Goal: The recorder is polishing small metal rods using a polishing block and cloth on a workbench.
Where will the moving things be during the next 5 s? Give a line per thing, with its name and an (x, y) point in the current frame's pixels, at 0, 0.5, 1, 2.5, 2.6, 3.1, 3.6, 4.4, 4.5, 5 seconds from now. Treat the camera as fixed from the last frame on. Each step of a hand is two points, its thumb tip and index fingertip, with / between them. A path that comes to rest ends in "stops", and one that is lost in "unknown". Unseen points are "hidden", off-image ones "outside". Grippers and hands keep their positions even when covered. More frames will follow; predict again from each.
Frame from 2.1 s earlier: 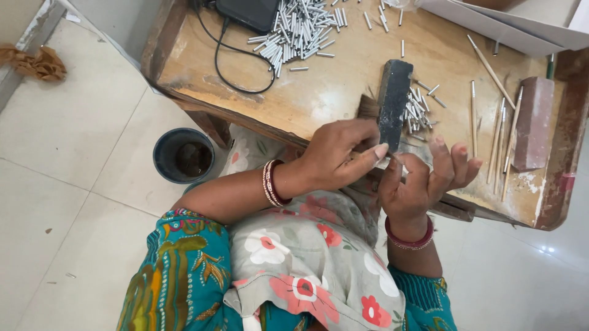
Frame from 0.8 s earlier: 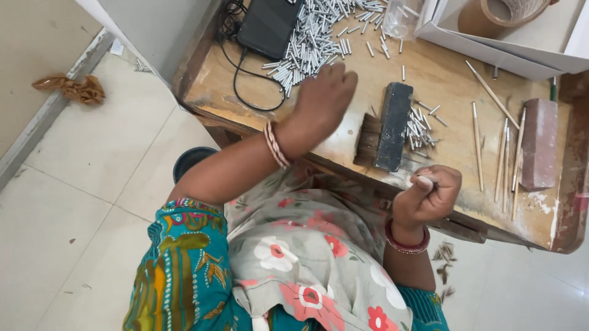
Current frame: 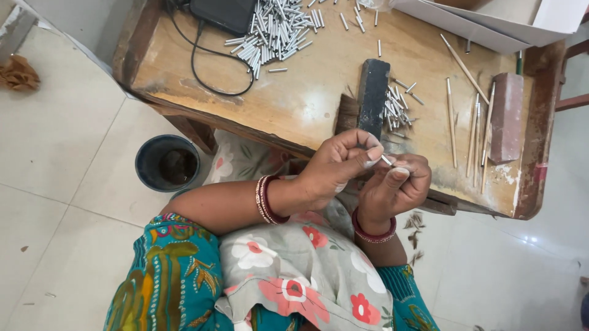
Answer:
small silver metal tube: (387, 160) (383, 165) (386, 173) hidden hidden hidden hidden hidden hidden hidden
left hand: (375, 152)/(378, 151) (372, 162)/(376, 157) (372, 169)/(373, 169) (349, 157)/(357, 99) (343, 146)/(355, 95) (322, 123)/(310, 83) (338, 143)/(336, 134) (370, 163)/(360, 164) (372, 167)/(361, 167) (273, 78)/(280, 65)
right hand: (402, 173)/(399, 167) (377, 168)/(393, 170) (378, 176)/(396, 171) (391, 136)/(405, 129) (370, 150)/(382, 138) (353, 144)/(360, 142) (351, 135)/(354, 137) (373, 168)/(383, 160) (371, 171)/(377, 161) (399, 166)/(401, 162)

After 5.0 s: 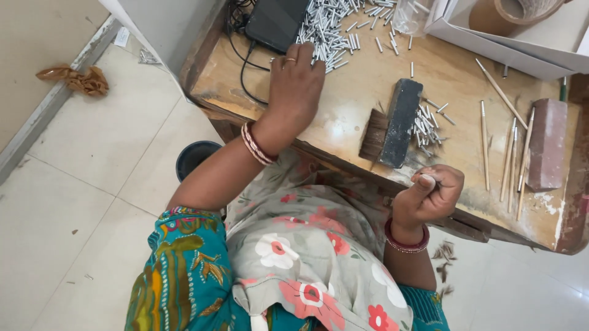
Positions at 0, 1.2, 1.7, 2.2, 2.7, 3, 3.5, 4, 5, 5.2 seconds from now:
left hand: (309, 83)/(317, 71) (402, 173)/(405, 169) (400, 178)/(401, 177) (396, 183)/(403, 183) (393, 175)/(394, 173) (367, 163)/(381, 107) (372, 133)/(361, 93) (363, 151)/(362, 143) (389, 169)/(383, 169) (386, 161)/(379, 165)
right hand: (427, 178)/(429, 174) (416, 187)/(430, 190) (414, 188)/(428, 189) (409, 183)/(416, 187) (408, 175)/(409, 179) (407, 151)/(424, 137) (377, 158)/(385, 153) (373, 146)/(378, 144) (412, 177)/(412, 175) (392, 184)/(404, 168)

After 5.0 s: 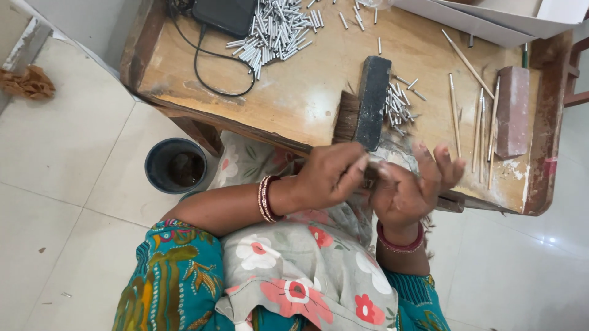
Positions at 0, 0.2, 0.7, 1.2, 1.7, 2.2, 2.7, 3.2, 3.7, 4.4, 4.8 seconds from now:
small silver metal tube: hidden hidden hidden hidden (390, 162) (387, 175) (384, 176) (380, 178) hidden hidden hidden
left hand: (362, 164)/(357, 164) (359, 156)/(353, 161) (371, 166)/(367, 159) (304, 56)/(306, 49) (380, 153)/(383, 153) (373, 166)/(378, 163) (370, 172)/(374, 171) (370, 175)/(374, 172) (350, 161)/(354, 98) (323, 117)/(307, 83) (336, 151)/(339, 135)
right hand: (386, 169)/(387, 167) (369, 177)/(378, 161) (385, 171)/(388, 169) (407, 171)/(410, 167) (406, 177)/(404, 169) (396, 185)/(407, 182) (394, 177)/(399, 180) (379, 180)/(390, 180) (391, 140)/(408, 131) (347, 155)/(356, 152) (350, 142)/(354, 142)

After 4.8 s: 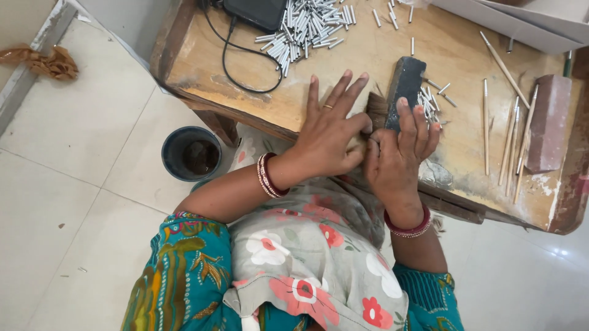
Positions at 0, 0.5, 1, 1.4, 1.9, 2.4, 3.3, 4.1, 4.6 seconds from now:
small silver metal tube: hidden hidden hidden hidden hidden (420, 159) (411, 178) (408, 184) hidden
left hand: (357, 147)/(362, 131) (375, 148)/(373, 126) (399, 166)/(390, 167) (355, 89)/(361, 78) (351, 39)/(348, 38) (412, 152)/(414, 147) (399, 175)/(403, 171) (397, 180)/(403, 179) (372, 144)/(378, 88)
right hand: (371, 139)/(375, 139) (404, 154)/(413, 150) (396, 171)/(403, 161) (426, 172)/(426, 168) (431, 166)/(433, 161) (431, 176)/(427, 169) (401, 190)/(423, 184) (411, 177)/(417, 182) (412, 142)/(427, 137)

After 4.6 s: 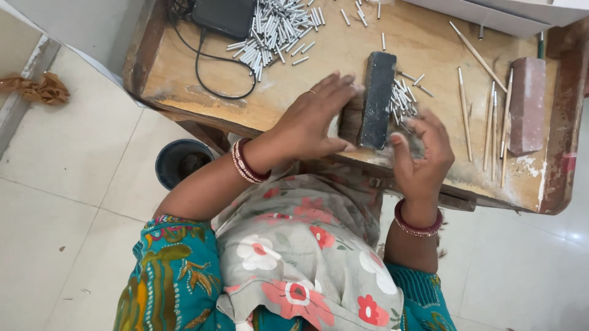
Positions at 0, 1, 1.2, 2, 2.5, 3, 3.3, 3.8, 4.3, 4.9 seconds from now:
small silver metal tube: (300, 61) (300, 61) (300, 61) (300, 61) (335, 98) (382, 147) (385, 157) (381, 160) (384, 172) (382, 172)
left hand: (356, 134)/(354, 78) (340, 144)/(340, 126) (344, 140)/(345, 131) (372, 157)/(360, 159) (307, 62)/(312, 48) (378, 141)/(380, 137) (375, 149)/(382, 149) (374, 159)/(377, 156) (372, 168)/(375, 166) (371, 170)/(371, 170)
right hand: (394, 129)/(409, 122) (353, 135)/(356, 138) (356, 131)/(361, 133) (369, 160)/(379, 153) (405, 167)/(409, 160) (400, 167)/(399, 161) (402, 171)/(402, 164) (374, 168)/(399, 163) (387, 168)/(397, 170) (381, 169)/(391, 171)

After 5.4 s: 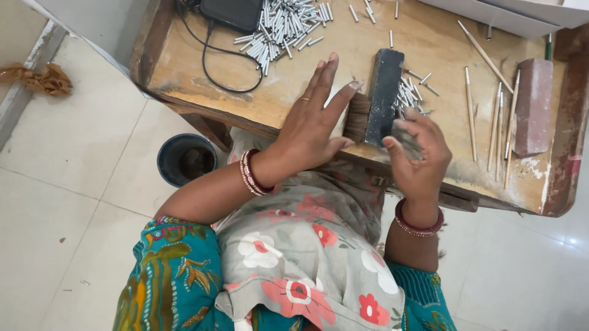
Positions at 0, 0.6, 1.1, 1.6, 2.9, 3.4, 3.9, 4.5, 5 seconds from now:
small silver metal tube: hidden hidden hidden hidden (414, 136) (401, 161) (397, 165) (396, 176) (401, 146)
left hand: (349, 146)/(357, 82) (334, 103)/(320, 65) (351, 142)/(349, 134) (382, 157)/(371, 158) (401, 136)/(401, 128) (389, 153)/(392, 153) (386, 165)/(391, 160) (384, 171)/(388, 169) (375, 147)/(377, 127)
right hand: (384, 136)/(399, 122) (353, 139)/(359, 137) (362, 137)/(366, 135) (386, 159)/(394, 160) (423, 170)/(420, 161) (413, 178)/(412, 169) (381, 175)/(412, 166) (392, 172)/(404, 175) (406, 149)/(412, 151)

